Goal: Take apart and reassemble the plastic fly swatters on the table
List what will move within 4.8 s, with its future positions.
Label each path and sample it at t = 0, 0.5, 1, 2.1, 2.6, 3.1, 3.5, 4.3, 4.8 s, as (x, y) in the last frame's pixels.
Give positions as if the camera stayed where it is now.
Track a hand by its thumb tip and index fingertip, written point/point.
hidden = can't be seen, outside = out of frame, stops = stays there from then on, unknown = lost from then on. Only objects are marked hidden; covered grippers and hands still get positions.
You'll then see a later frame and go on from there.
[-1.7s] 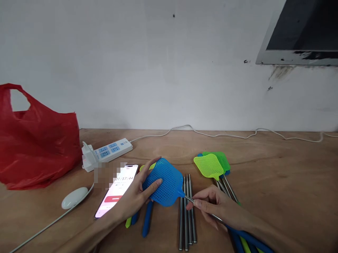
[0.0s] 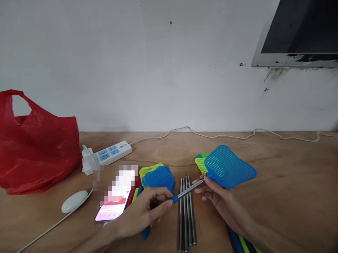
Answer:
blue fly swatter: (210, 175) (206, 185) (209, 183) (217, 172) (219, 174) (218, 173) (222, 175) (213, 181) (209, 179)
left hand: (176, 203)/(172, 207) (180, 207)/(171, 219) (180, 205)/(170, 219) (177, 205)/(168, 221) (179, 206)/(171, 221) (182, 205)/(177, 221) (179, 212)/(169, 232) (164, 218)/(169, 215) (173, 209)/(176, 211)
right hand: (204, 178)/(199, 179) (198, 188)/(196, 190) (200, 185)/(197, 187) (208, 174)/(208, 176) (221, 165)/(210, 173) (206, 175)/(196, 183) (206, 180)/(201, 188) (212, 172)/(203, 181) (206, 176)/(196, 185)

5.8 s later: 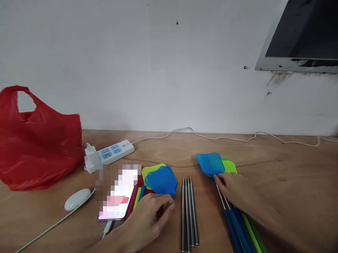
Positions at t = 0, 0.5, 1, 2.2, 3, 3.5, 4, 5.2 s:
blue fly swatter: (217, 174) (215, 174) (216, 176) (209, 176) stops
blue handle grip: hidden hidden hidden (152, 222) (163, 211) (159, 204) (161, 211) (164, 204)
metal telescopic rod: (194, 212) (194, 212) (194, 212) (194, 212) (198, 211) (199, 211) (202, 211) (209, 182)
left hand: (174, 205)/(170, 220) (173, 207)/(170, 222) (173, 210)/(170, 224) (157, 200)/(149, 212) (169, 209)/(163, 213) (164, 197)/(161, 201) (164, 209)/(163, 211) (169, 203)/(173, 203)
right hand: (216, 176)/(222, 189) (212, 179)/(223, 177) (218, 186)/(220, 180) (197, 196)/(200, 200) (199, 200)/(203, 201) (199, 200)/(203, 202) (202, 201)/(207, 205) (208, 179)/(205, 181)

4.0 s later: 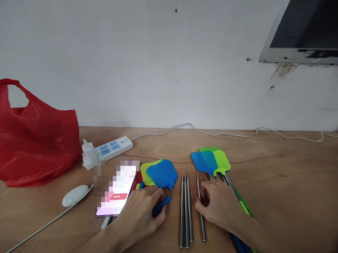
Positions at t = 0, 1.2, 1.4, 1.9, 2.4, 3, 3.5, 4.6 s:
blue handle grip: (159, 207) (162, 201) (162, 200) (160, 200) (159, 200) (160, 204) (162, 207) (238, 225)
metal telescopic rod: (201, 207) (208, 179) (205, 181) (203, 183) (202, 184) (198, 187) (194, 193) (214, 183)
blue mesh swatter head: (162, 174) (162, 174) (162, 174) (162, 174) (162, 174) (162, 174) (162, 174) (165, 183)
left hand: (162, 205)/(162, 207) (167, 199)/(171, 199) (168, 200)/(172, 197) (167, 199)/(172, 197) (167, 200)/(170, 200) (173, 200)/(169, 213) (174, 206)/(172, 213) (167, 197)/(166, 177)
right hand: (201, 197)/(206, 201) (207, 175)/(205, 177) (208, 173)/(201, 179) (208, 175)/(207, 181) (207, 179)/(206, 183) (218, 169)/(209, 176) (200, 188)/(198, 188) (208, 169)/(206, 178)

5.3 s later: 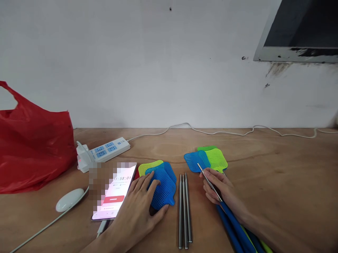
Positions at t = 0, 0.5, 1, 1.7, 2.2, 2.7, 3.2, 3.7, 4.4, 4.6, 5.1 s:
blue handle grip: (234, 223) (233, 226) (239, 226) (241, 235) (241, 233) (244, 237) (244, 237) (241, 227) (174, 213) (171, 220) (160, 216)
metal telescopic rod: (210, 183) (206, 187) (205, 190) (199, 212) (200, 209) (203, 212) (203, 213) (209, 196) (196, 186) (194, 189) (186, 197)
blue mesh swatter head: (160, 188) (161, 188) (161, 188) (161, 189) (160, 187) (162, 189) (163, 191) (174, 164) (225, 156) (220, 156) (223, 170)
left hand: (164, 203)/(161, 184) (161, 202)/(162, 179) (164, 200)/(160, 174) (168, 199)/(159, 169) (158, 180)/(153, 163) (161, 184)/(155, 167) (163, 186)/(155, 167) (145, 171)/(142, 158) (176, 207)/(177, 200) (179, 218)/(177, 215) (175, 210)/(172, 216)
right hand: (203, 169)/(202, 179) (201, 176)/(197, 181) (199, 180)/(194, 186) (191, 210)/(186, 216) (190, 205)/(188, 212) (190, 207)/(192, 212) (190, 207)/(193, 206) (196, 181)/(195, 193) (204, 174)/(202, 177) (205, 176)/(199, 179) (198, 186)/(195, 185)

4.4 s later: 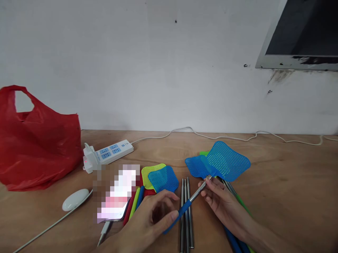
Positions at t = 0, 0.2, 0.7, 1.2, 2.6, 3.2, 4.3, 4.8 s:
blue handle grip: (177, 216) (173, 223) (163, 218) (165, 218) (169, 209) (170, 213) (232, 229) (233, 229)
metal telescopic rod: (199, 190) (195, 193) (188, 200) (190, 200) (200, 186) (196, 191) (217, 195) (218, 196)
blue mesh swatter head: (228, 162) (221, 161) (224, 175) (226, 175) (234, 162) (226, 169) (202, 156) (203, 164)
left hand: (179, 211)/(179, 204) (182, 222)/(180, 219) (177, 213)/(175, 220) (180, 214)/(177, 225) (176, 211)/(175, 221) (175, 217)/(176, 221) (171, 209)/(165, 225) (170, 209)/(163, 225)
right hand: (207, 179)/(205, 182) (207, 181)/(201, 183) (201, 191)/(197, 190) (201, 190)/(199, 191) (221, 167)/(212, 174) (214, 172)/(205, 180) (208, 170)/(208, 184) (208, 176)/(217, 186)

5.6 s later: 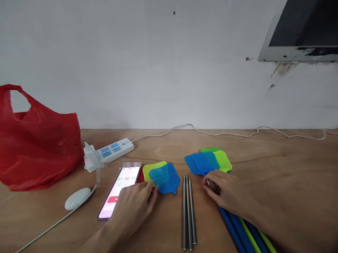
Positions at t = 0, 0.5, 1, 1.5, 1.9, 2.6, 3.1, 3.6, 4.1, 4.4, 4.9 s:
blue handle grip: (143, 198) (144, 210) (145, 221) (153, 211) (159, 203) (170, 203) (169, 210) (169, 205) (167, 203) (168, 201) (169, 209)
metal telescopic rod: (192, 209) (194, 210) (200, 213) (208, 212) (209, 212) (212, 201) (210, 186) (206, 178) (204, 179) (204, 180) (203, 194)
left hand: (153, 187)/(148, 197) (162, 192)/(154, 205) (151, 189)/(147, 194) (144, 199)/(149, 192) (159, 202)/(160, 205) (169, 207)/(170, 202) (172, 208)/(177, 207) (171, 206)/(181, 198) (169, 203)/(178, 196) (169, 203)/(177, 198) (172, 208)/(168, 211)
right hand: (207, 185)/(206, 189) (201, 205)/(191, 205) (200, 206)/(199, 209) (200, 206)/(202, 207) (203, 202)/(201, 201) (207, 193)/(205, 182) (212, 171)/(210, 173) (214, 171)/(212, 173) (211, 170)/(212, 176) (210, 172)/(211, 178) (201, 193)/(199, 194)

